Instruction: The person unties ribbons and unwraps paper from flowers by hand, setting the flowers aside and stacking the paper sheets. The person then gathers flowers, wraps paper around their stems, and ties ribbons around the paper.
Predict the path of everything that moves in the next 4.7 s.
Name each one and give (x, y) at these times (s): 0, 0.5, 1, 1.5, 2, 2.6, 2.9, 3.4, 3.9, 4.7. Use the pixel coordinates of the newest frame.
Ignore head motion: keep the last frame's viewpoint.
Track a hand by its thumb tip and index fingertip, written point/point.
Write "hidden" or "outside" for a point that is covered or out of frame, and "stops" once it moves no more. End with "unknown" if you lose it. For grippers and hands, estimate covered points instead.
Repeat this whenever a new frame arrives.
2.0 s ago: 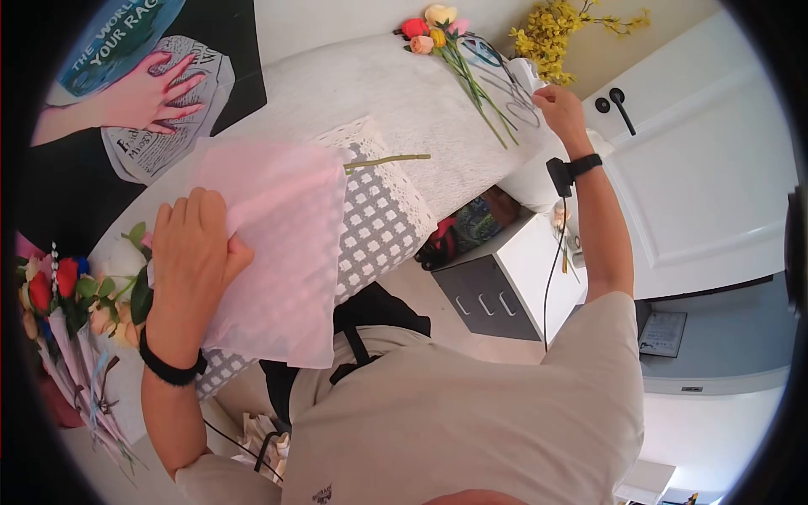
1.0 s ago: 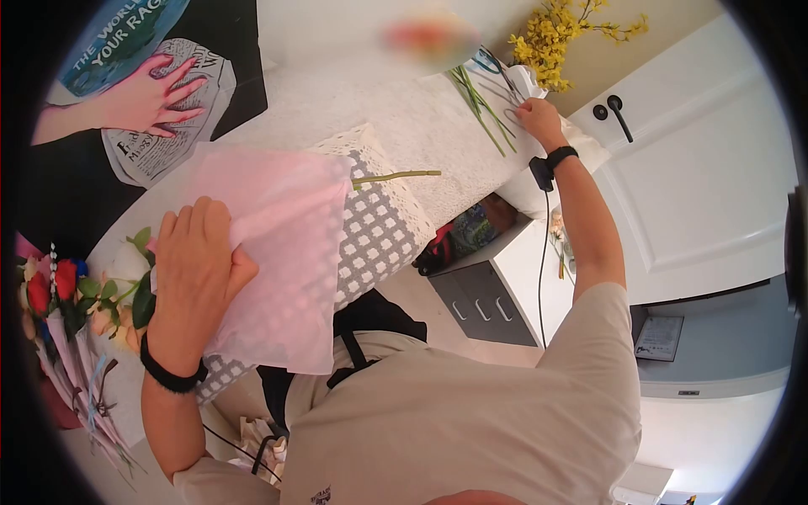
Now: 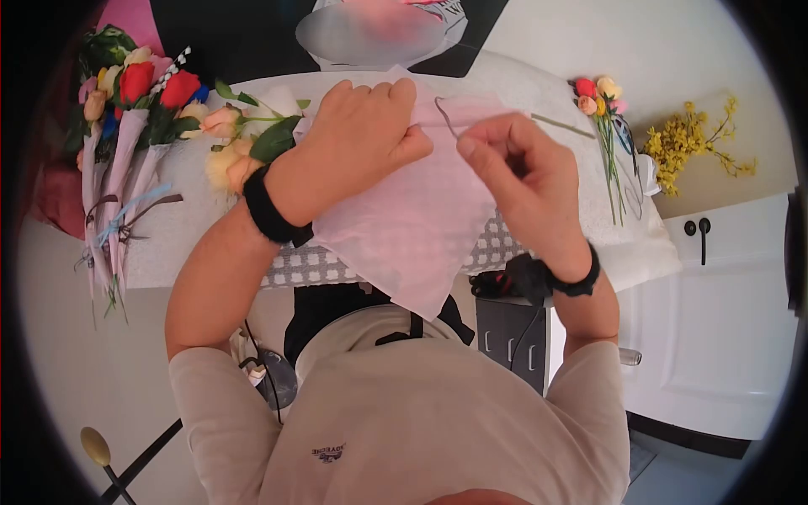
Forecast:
rose bouquet wrapped in pink paper: (366, 126) (362, 111) (360, 106) (357, 91) (374, 112) (377, 132) (352, 104) (378, 140) (367, 110) (351, 114)
thin gray ribbon: (465, 141) (430, 210) (435, 215) (465, 199) (552, 210) (548, 110) (484, 150) (516, 138) (478, 124) (469, 132)
left hand: (409, 132)/(397, 111) (413, 109)/(387, 101) (415, 95)/(379, 97) (402, 76)/(372, 90) (411, 111)/(395, 102) (415, 136)/(406, 125) (401, 93)/(379, 98) (411, 147)/(400, 143) (408, 100)/(385, 106) (405, 105)/(379, 108)
right hand: (468, 148)/(471, 145) (457, 233)/(450, 226) (465, 265)/(458, 260) (508, 254)/(506, 251) (560, 155)/(558, 159) (647, 110)/(642, 115) (564, 250)/(557, 249) (563, 113)/(558, 117) (470, 188)/(463, 189) (523, 222)/(515, 219)

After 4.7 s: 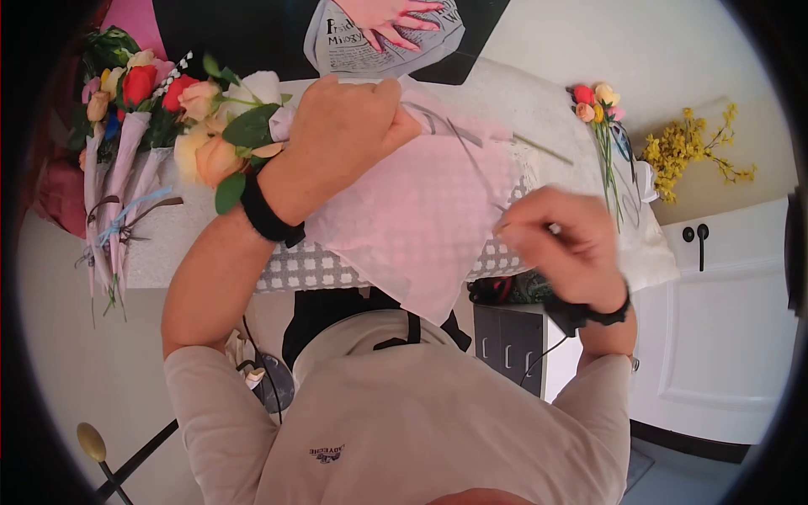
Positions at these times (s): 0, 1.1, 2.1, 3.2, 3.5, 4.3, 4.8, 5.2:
rose bouquet wrapped in pink paper: (347, 122) (355, 129) (356, 114) (386, 155) (374, 149) (370, 142) (382, 145) (369, 169)
thin gray ribbon: (461, 141) (442, 161) (457, 141) (443, 187) (443, 176) (424, 177) (427, 195) (401, 220)
left hand: (401, 114)/(375, 117) (409, 116)/(383, 124) (396, 97)/(370, 109) (411, 150)/(389, 149) (408, 162)/(394, 159) (406, 165)/(394, 159) (419, 165)/(410, 160) (400, 181)/(383, 188)
right hand: (514, 229)/(507, 226) (434, 257)/(427, 252) (453, 201)/(446, 202) (433, 198)/(427, 198) (457, 165)/(449, 168) (430, 199)/(427, 202) (442, 204)/(438, 212) (422, 207)/(422, 209)

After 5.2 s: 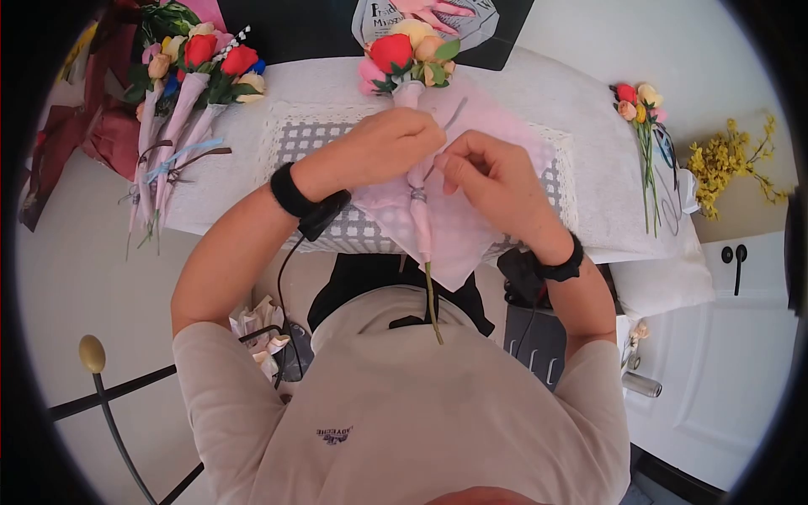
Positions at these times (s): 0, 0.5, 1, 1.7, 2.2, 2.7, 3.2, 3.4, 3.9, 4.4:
thin gray ribbon: (424, 177) (438, 155) (421, 165) (423, 159) (416, 168) (411, 174) (406, 178) (404, 178) (396, 186) (396, 186)
left hand: (427, 141)/(411, 147) (447, 163)/(427, 159) (431, 138)/(428, 142) (420, 168)/(411, 155) (405, 162)/(400, 148) (405, 181)/(398, 163) (398, 187)/(388, 174) (389, 188)/(374, 178) (368, 204)/(353, 197) (368, 230)/(340, 225)
right hand: (443, 163)/(445, 168) (467, 121)/(460, 132) (432, 164)/(435, 127) (439, 154)/(442, 150) (429, 157)/(430, 145) (423, 166)/(417, 169) (417, 173)/(410, 169) (432, 167)/(432, 159) (447, 165)/(453, 162) (454, 165)/(455, 158)

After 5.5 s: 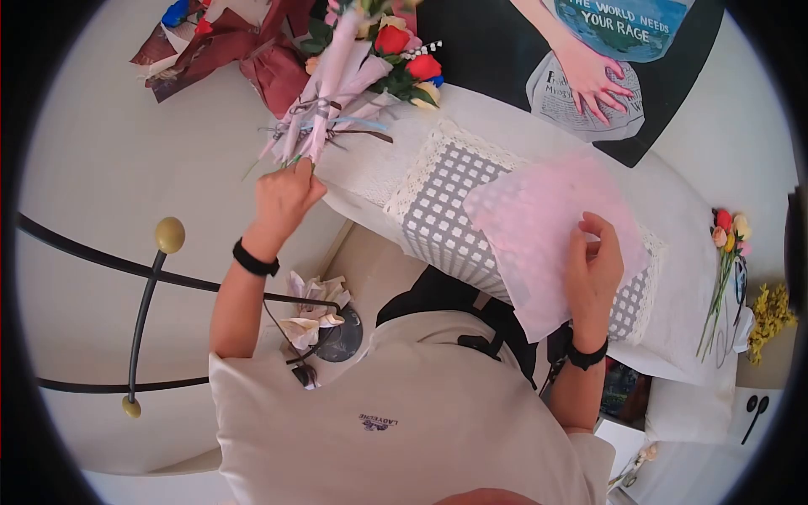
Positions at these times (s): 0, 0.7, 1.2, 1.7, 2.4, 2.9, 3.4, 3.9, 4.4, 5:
rose bouquet wrapped in pink paper: (333, 66) (343, 83) (361, 77) stops
pink wrapping paper sheet: (555, 240) (555, 240) (555, 240) (555, 240) (555, 240) (555, 240) (555, 240) (558, 231) (565, 221) (564, 222)
bunch of roses with a yellow tulip: (727, 259) (727, 259) (727, 259) (727, 263) (725, 261) (737, 257) (712, 207) (552, 189) (490, 226) (491, 232)
left hand: (311, 179)/(304, 176) (311, 164)/(302, 160) (542, 250)/(545, 228) (567, 225)/(567, 213) (566, 222)/(568, 209) (568, 219)/(568, 207) (544, 246)/(565, 227) (522, 294)/(538, 290) (536, 280)/(546, 271) (524, 279)/(537, 261)
right hand: (580, 234)/(586, 217) (578, 235)/(581, 225) (658, 258)/(667, 248) (717, 289)/(727, 300) (716, 286)/(719, 298) (730, 280)/(731, 289) (709, 257)/(701, 258) (600, 246)/(591, 240) (549, 274)/(544, 263) (560, 295)/(559, 270)

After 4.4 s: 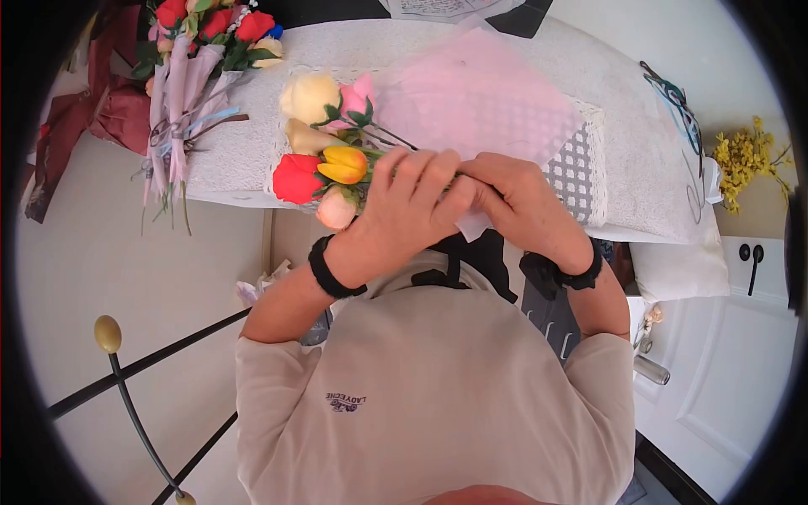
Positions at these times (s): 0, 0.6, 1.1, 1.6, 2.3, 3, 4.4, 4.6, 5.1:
pink wrapping paper sheet: (470, 116) (470, 117) (468, 120) (469, 114) (464, 112) (465, 114) (476, 98) (484, 97) (489, 97)
bunch of roses with a yellow tulip: (376, 158) (383, 164) (382, 171) (387, 168) (385, 169) (389, 170) (381, 132) (385, 130) (373, 83)
left hand: (454, 197)/(459, 186) (442, 200)/(447, 175) (443, 203)/(447, 183) (453, 194)/(459, 173) (449, 196)/(467, 169) (459, 189)/(463, 175) (450, 158)/(454, 143) (457, 160)/(460, 140) (451, 130)/(468, 102)
right hand: (466, 186)/(455, 175) (489, 205)/(477, 178) (495, 211)/(486, 184) (486, 177)/(490, 175) (482, 166)/(487, 159) (490, 203)/(487, 185) (485, 163)/(487, 146) (490, 169)/(490, 145) (496, 133)/(496, 121)

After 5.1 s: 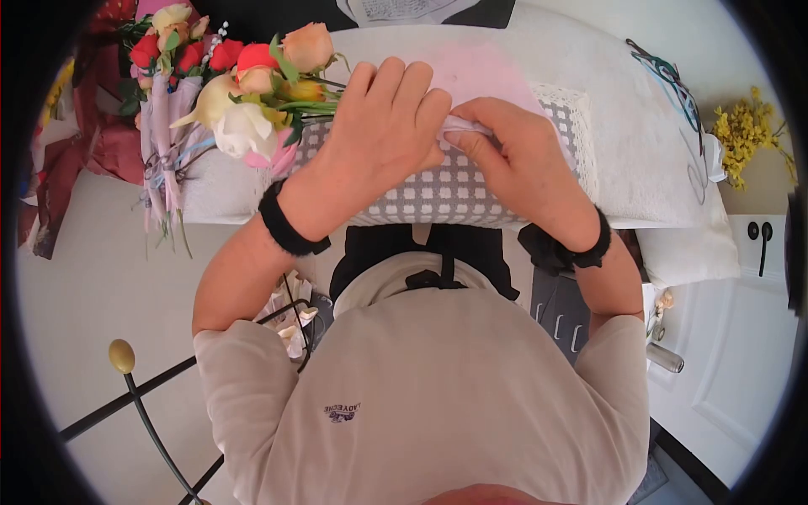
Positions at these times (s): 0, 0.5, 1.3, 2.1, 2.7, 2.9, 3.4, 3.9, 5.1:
pink wrapping paper sheet: (465, 95) (439, 48) (444, 43) (442, 39) (433, 44) (423, 41) (426, 50) (422, 51) (428, 46)
bunch of roses with a yellow tulip: (328, 104) (325, 57) (333, 70) (335, 55) (326, 48) (324, 35) (320, 28) stops
left hand: (417, 138)/(425, 108) (416, 71)/(415, 45) (412, 93)/(413, 63) (420, 74)/(423, 47) (412, 68)/(418, 36) (405, 60)/(407, 26) (414, 59)/(410, 23) (412, 53)/(406, 19) (406, 55)/(414, 25)
right hand: (459, 136)/(460, 123) (440, 55)/(442, 47) (456, 78)/(443, 54) (450, 72)/(445, 52) (447, 63)/(441, 45) (446, 55)/(446, 41) (449, 58)/(439, 62) (447, 52)/(437, 67) (451, 48)/(445, 55)

